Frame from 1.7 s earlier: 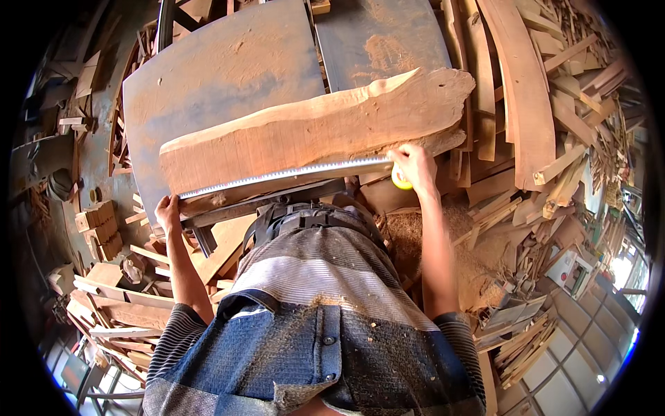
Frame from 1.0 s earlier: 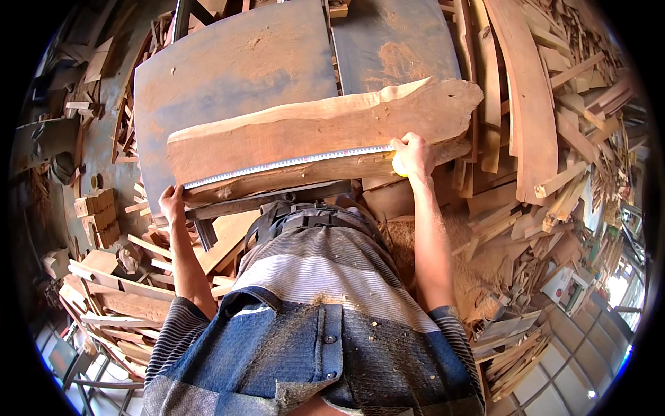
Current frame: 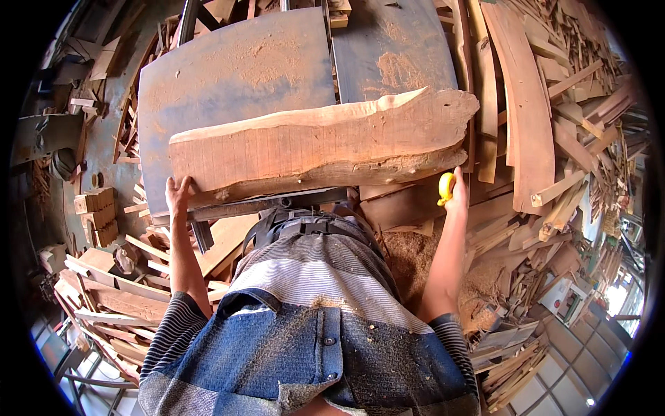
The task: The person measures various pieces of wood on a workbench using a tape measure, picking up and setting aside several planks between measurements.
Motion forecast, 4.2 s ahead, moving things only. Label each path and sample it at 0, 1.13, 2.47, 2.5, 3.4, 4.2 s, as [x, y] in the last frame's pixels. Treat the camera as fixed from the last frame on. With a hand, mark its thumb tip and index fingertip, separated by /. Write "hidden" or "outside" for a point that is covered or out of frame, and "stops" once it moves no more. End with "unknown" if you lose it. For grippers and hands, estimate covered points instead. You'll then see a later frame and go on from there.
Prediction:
yellow tape measure: [446, 186] [416, 179] [416, 182] [416, 182] [429, 140] [420, 126]
large live-edge wood slab: [320, 146] [300, 141] [296, 149] [297, 148] [302, 111] [303, 85]
sliding metal saw table: [237, 94] [237, 94] [234, 99] [236, 98] [238, 72] [243, 52]
left hand: [187, 177]/[176, 177] [164, 178]/[161, 183] [276, 201]/[263, 172] [276, 200]/[263, 171] [277, 167]/[261, 139] [280, 130]/[266, 102]
right hand: [455, 167]/[448, 174] [426, 157]/[422, 162] [422, 157]/[418, 164] [424, 157]/[419, 164] [425, 116]/[439, 115] [410, 104]/[426, 91]

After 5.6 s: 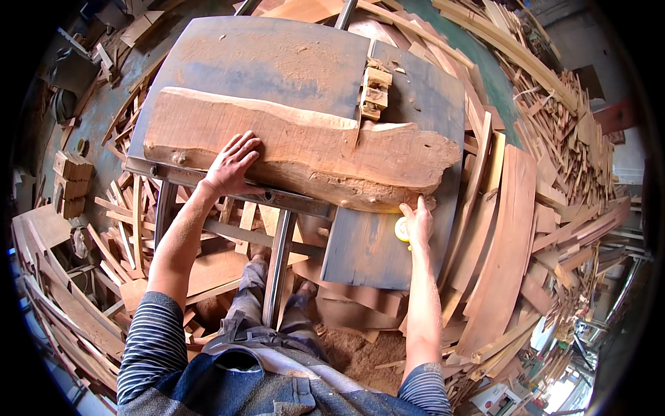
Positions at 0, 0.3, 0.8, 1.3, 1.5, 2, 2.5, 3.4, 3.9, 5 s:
yellow tape measure: [402, 229] [404, 225] [407, 216] [412, 208] [414, 207] [439, 197] [426, 220] [367, 320] [371, 337] hidden
large live-edge wood slab: [296, 151] [298, 147] [296, 138] [261, 114] [261, 101] [260, 112] [246, 146] [213, 184] stops
jagged slab offcut: hidden hidden hidden [404, 148] [402, 149] [406, 154] [395, 170] [394, 238] [429, 204] [91, 149]
sliding metal saw table: [262, 94] [264, 90] [264, 82] [266, 68] [268, 59] [268, 70] [257, 91] [230, 114] stops
left hand: [259, 188]/[257, 153] [262, 184]/[260, 150] [265, 174]/[264, 137] [273, 153]/[274, 118] [275, 141]/[274, 108] [271, 162]/[269, 125] [250, 197]/[246, 161] [346, 253]/[364, 245] [416, 181]/[415, 170] [63, 190]/[75, 163]
right hand: [401, 206]/[420, 197] [403, 202]/[421, 194] [405, 192]/[424, 184] [410, 184]/[429, 176] [413, 183]/[431, 177] [438, 173]/[444, 177] [425, 204]/[426, 206] [379, 297]/[378, 304] [392, 318]/[397, 307] [336, 300]/[330, 303]

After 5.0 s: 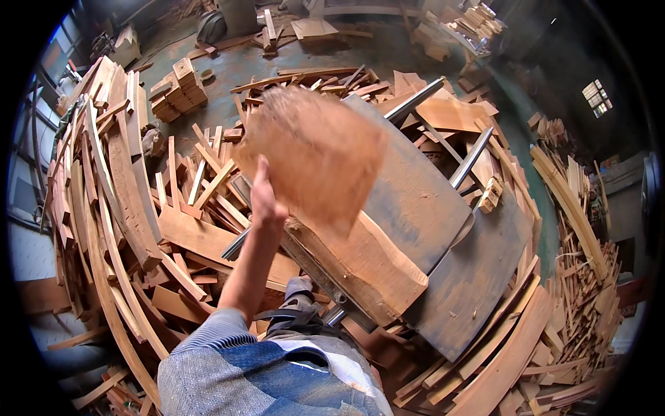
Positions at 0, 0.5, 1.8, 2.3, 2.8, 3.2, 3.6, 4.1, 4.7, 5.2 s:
yellow tape measure: hidden [357, 368] [385, 337] [386, 337] [397, 378] [361, 395] outside [379, 383] [368, 379] [364, 372]
large live-edge wood slab: [359, 260] [359, 260] [342, 239] [367, 243] [422, 283] [508, 357] outside hidden hidden hidden
left hand: [263, 155]/[283, 145] [335, 155]/[325, 147] [295, 233]/[290, 229] [308, 207]/[318, 211] [377, 237]/[385, 241] [495, 361]/[495, 350] [480, 413]/[490, 394] [370, 314]/[371, 308] [368, 318]/[366, 312] [366, 300]/[373, 291]
right hand: [374, 355]/[367, 355] [363, 358]/[359, 356] [391, 313]/[393, 328] [393, 310]/[393, 324] [412, 361]/[410, 346] [381, 386]/[390, 386] outside [399, 380]/[395, 378] [384, 377]/[381, 374] [378, 366]/[376, 364]

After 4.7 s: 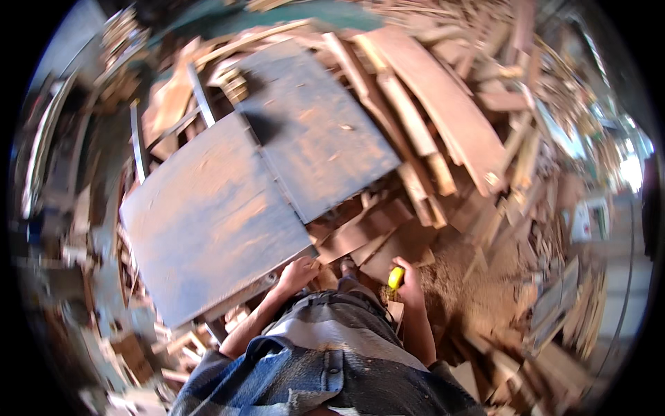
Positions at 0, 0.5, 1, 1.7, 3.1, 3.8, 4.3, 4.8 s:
yellow tape measure: [396, 278] [387, 279] [389, 284] [392, 289] [375, 293] [378, 286] [376, 291] [379, 295]
sliding metal saw table: [213, 218] [211, 227] [215, 242] [239, 269] [222, 233] stops
left hand: [316, 271]/[312, 267] [290, 273]/[283, 263] [299, 304]/[288, 293] [321, 333]/[314, 329] [294, 294]/[288, 291] [290, 289]/[286, 285] stops
right hand: [400, 260]/[396, 262] [384, 262]/[382, 262] [384, 271]/[385, 275] [388, 274]/[388, 277] [377, 281]/[375, 285] [377, 274]/[378, 277] [374, 277]/[374, 283] [378, 283]/[376, 287]

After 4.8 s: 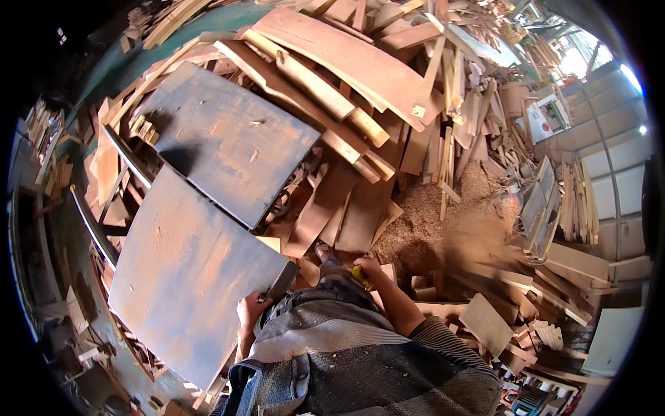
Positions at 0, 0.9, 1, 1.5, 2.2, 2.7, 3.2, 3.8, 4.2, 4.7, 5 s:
yellow tape measure: [359, 274] [397, 200] [386, 198] [361, 171] [374, 152] [372, 182] [367, 223] [350, 285] [347, 285] [293, 303] [294, 305]
short narrow plank with tapered end: [309, 81] [309, 81] [309, 81] [309, 81] [309, 81] [325, 81] [337, 156] [289, 224] [246, 290] stops
sliding metal saw table: [189, 276] [187, 279] [197, 287] stops
left hand: [271, 301]/[262, 298] [277, 303]/[268, 301] [277, 303]/[265, 296] [279, 308]/[274, 307] [282, 301]/[277, 299] [287, 300]/[282, 299] [325, 212]/[321, 210] [280, 257]/[272, 250] [231, 320]/[224, 309] [284, 308]/[283, 300] [274, 314]/[273, 308]
right hand: [353, 263]/[354, 266] [396, 183]/[394, 185] [383, 179]/[382, 181] [366, 149]/[362, 160] [363, 135]/[372, 131] [351, 114]/[363, 97] [351, 196]/[348, 202] [324, 272]/[320, 267] [326, 279]/[326, 278] [282, 316]/[276, 289] [282, 312]/[280, 294]

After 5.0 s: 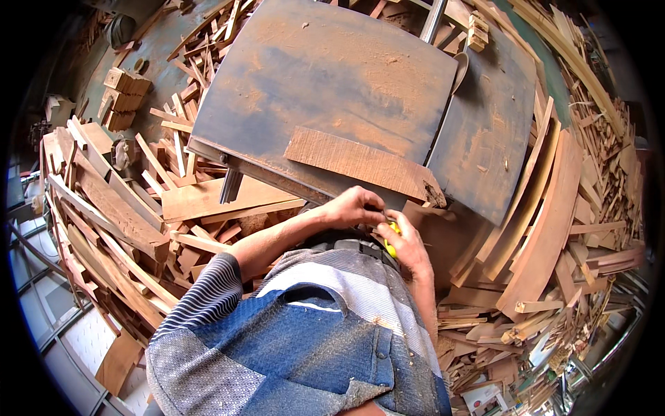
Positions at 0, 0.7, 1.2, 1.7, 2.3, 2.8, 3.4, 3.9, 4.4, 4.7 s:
yellow tape measure: [392, 237] [438, 189] [434, 187] [415, 255] [436, 236] [438, 242] [425, 230] [432, 235] [432, 247] [407, 252]
short narrow plank with tapered end: [364, 164] [364, 164] [364, 164] [374, 164] [370, 174] [358, 191] [355, 188] [383, 184] [394, 188] [401, 190]
left hand: [378, 217]/[379, 212] [301, 127]/[293, 131] [300, 123]/[295, 126] [310, 112]/[295, 120] [303, 143]/[301, 133] [287, 181]/[278, 155] [277, 155]/[281, 168] [310, 152]/[310, 165] [327, 169]/[323, 155] [389, 230]/[389, 222]
right hand: [384, 226]/[391, 214] [438, 175]/[440, 176] [431, 175]/[433, 175] [414, 237]/[412, 235] [446, 221]/[442, 216] [450, 221]/[443, 221] [436, 203]/[425, 214] [443, 213]/[440, 223] [438, 228]/[436, 230] [407, 232]/[407, 214]

